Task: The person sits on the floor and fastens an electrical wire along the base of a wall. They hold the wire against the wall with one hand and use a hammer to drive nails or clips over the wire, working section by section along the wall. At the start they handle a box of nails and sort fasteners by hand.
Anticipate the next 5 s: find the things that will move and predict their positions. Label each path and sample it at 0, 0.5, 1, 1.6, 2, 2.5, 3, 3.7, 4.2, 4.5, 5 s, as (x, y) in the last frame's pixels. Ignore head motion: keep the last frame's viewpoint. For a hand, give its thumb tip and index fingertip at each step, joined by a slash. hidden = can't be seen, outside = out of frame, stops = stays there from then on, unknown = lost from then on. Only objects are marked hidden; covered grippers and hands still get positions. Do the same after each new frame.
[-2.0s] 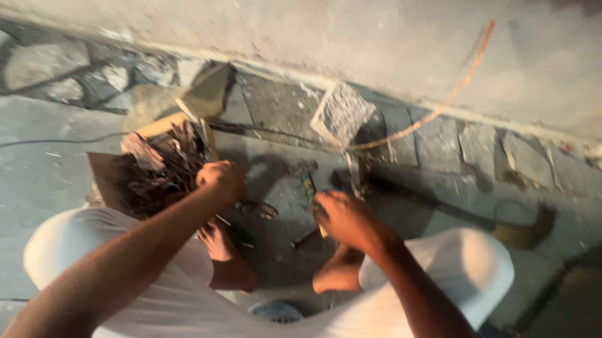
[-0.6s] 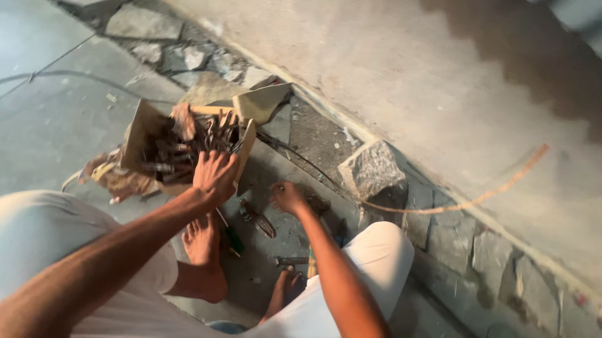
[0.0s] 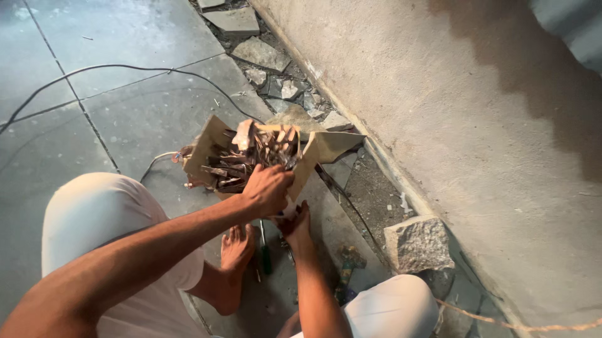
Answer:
cardboard box: (254, 164) (245, 185) (208, 187) (102, 214) (113, 207) (107, 154) (68, 290) hidden hidden hidden hidden
bunch of copper scrap strips: (256, 155) (224, 155) (192, 205) (150, 272) (153, 207) stops
left hand: (280, 193)/(285, 188) (262, 177)/(258, 150) (146, 200)/(140, 194) (94, 261)/(97, 250) (22, 230)/(66, 219) (4, 195)/(26, 174) (96, 277)/(39, 249) (232, 152)/(237, 134) (326, 255)/(329, 244) (284, 246)/(291, 231) (320, 172)/(327, 166)
right hand: (306, 201)/(288, 197) (280, 179)/(260, 174) (262, 165)/(246, 166) (146, 209)/(150, 194) (169, 190)/(175, 179) (190, 162)/(186, 154) (218, 190)/(212, 185) (363, 278)/(361, 268) (361, 304)/(369, 298) (347, 285)/(354, 277) (345, 278)/(353, 265)

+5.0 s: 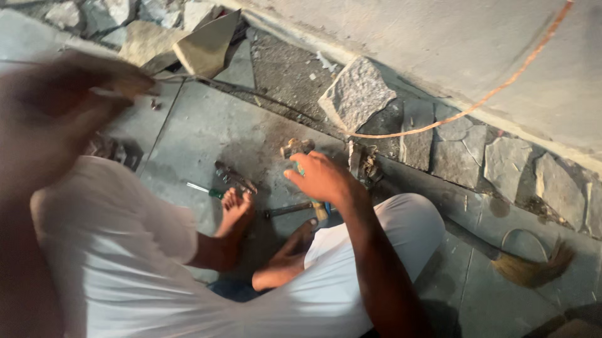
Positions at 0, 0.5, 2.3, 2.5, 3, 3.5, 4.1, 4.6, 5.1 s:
long copper wire: (259, 96) (259, 96) (259, 96) (259, 96) (259, 96) (259, 96) (259, 96) (259, 96) (292, 115)
yellow utility knife: hidden hidden (241, 196) (252, 226) (263, 223) stops
left hand: (129, 93)/(142, 79) (246, 182)/(250, 175) outside (127, 178)/(134, 141) (250, 171)/(265, 152) (286, 261)/(290, 254) (297, 281)/(297, 281) (300, 230)/(298, 233) (262, 106)/(261, 95)
right hand: (288, 174)/(294, 157) (312, 173)/(319, 161) (248, 207)/(257, 185) (252, 224)/(257, 216) (275, 178)/(281, 171) (355, 195)/(359, 187) (379, 263)/(371, 229) (380, 176)/(384, 158) (353, 207)/(357, 202)

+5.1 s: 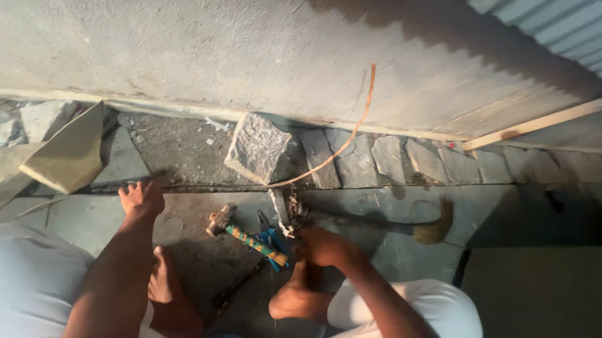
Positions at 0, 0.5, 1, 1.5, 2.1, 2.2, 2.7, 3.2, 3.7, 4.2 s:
hammer with green and orange handle: (245, 238) (241, 235) (236, 234) (235, 219) (283, 169) (270, 166) (312, 164) (359, 123) (289, 156) (290, 163)
long copper wire: (202, 186) (227, 147) (249, 124) (232, 148) (228, 145) (224, 143) (232, 131) (240, 136) stops
left hand: (164, 187)/(158, 175) (198, 143)/(190, 135) (201, 134)/(187, 126) (187, 149)/(183, 150) (176, 148)/(178, 150) (175, 145)/(180, 147) (193, 135)/(191, 136) (195, 137)/(194, 138) (197, 142)/(196, 143) (200, 141)/(191, 145)
right hand: (296, 251)/(297, 243) (244, 249)/(259, 238) (249, 253)/(255, 237) (237, 236)/(248, 240) (274, 180)/(268, 185) (265, 180)/(263, 191) (291, 165)/(281, 172) (337, 153)/(320, 156) (286, 170)/(277, 185) (278, 168)/(272, 181)

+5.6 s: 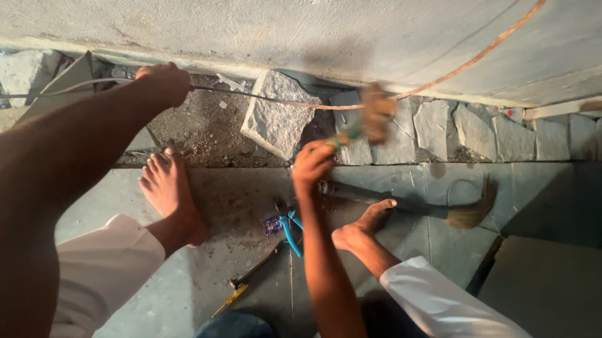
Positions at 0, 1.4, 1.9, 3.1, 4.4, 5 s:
hammer with green and orange handle: (352, 133) (378, 143) (315, 138) (314, 161) (314, 175) (314, 175)
long copper wire: (249, 95) (221, 88) (225, 92) (235, 112) (232, 122) (234, 128)
left hand: (185, 95)/(183, 91) (126, 90)/(124, 89) (142, 93)/(144, 93) (160, 111)/(138, 118) (143, 112)/(125, 115) (131, 117)/(133, 116)
right hand: (323, 140)/(310, 142) (346, 150)/(333, 148) (311, 156)/(303, 168) (323, 158)/(333, 159) (363, 127)/(351, 139) (401, 133)/(380, 130)

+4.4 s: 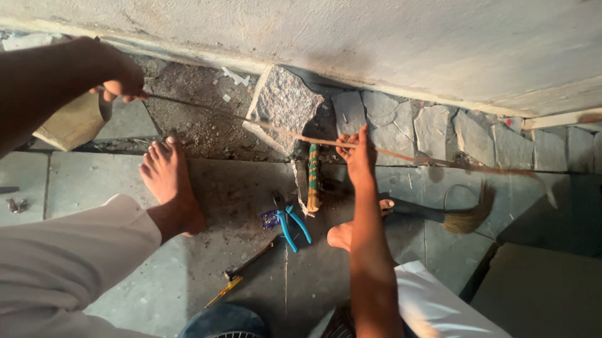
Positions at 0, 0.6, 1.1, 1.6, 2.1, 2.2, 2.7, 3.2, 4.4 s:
hammer with green and orange handle: (313, 172) (313, 172) (313, 172) (313, 172) (313, 172) (312, 170) (324, 148) (303, 119) (347, 125)
long copper wire: (235, 115) (237, 121) (232, 125) (232, 128) (267, 100) (268, 95) (269, 90) (263, 85) (277, 88)
left hand: (147, 101)/(130, 103) (136, 105)/(137, 104) (131, 98)/(136, 95) (133, 105)/(137, 100) (204, 80)/(179, 82) (217, 79)/(191, 80) (207, 75)/(209, 73) (193, 68)/(195, 66) (209, 68)/(200, 61)
right hand: (364, 127)/(351, 139) (401, 135)/(381, 131) (407, 143)/(386, 145) (393, 135)/(383, 136) (338, 158)/(338, 164) (308, 171)/(321, 172) (317, 164)/(310, 173) (296, 132)/(287, 148) (327, 134)/(313, 139)

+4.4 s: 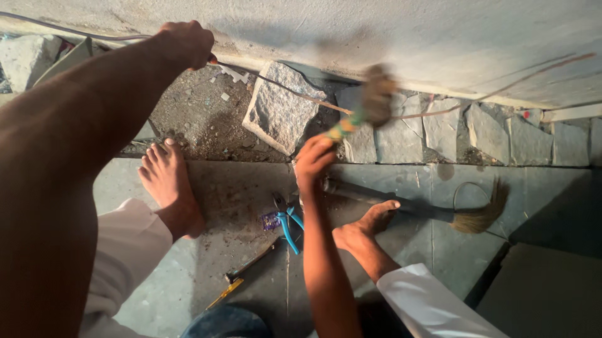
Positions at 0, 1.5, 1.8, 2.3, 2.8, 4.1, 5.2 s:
hammer with green and orange handle: (350, 124) (310, 123) (363, 94) (309, 124) (314, 126) (406, 119) (323, 115)
left hand: (206, 65)/(198, 58) (205, 70)/(209, 65) (208, 71)/(201, 64) (215, 67)/(206, 59) (216, 69)/(201, 55) (218, 68)/(206, 53) (234, 72)/(214, 61)
right hand: (329, 133)/(315, 138) (306, 141)/(297, 155) (340, 135)/(326, 142) (306, 145)/(296, 161) (302, 142)/(304, 151) (359, 149)/(332, 144) (320, 135)/(306, 149)

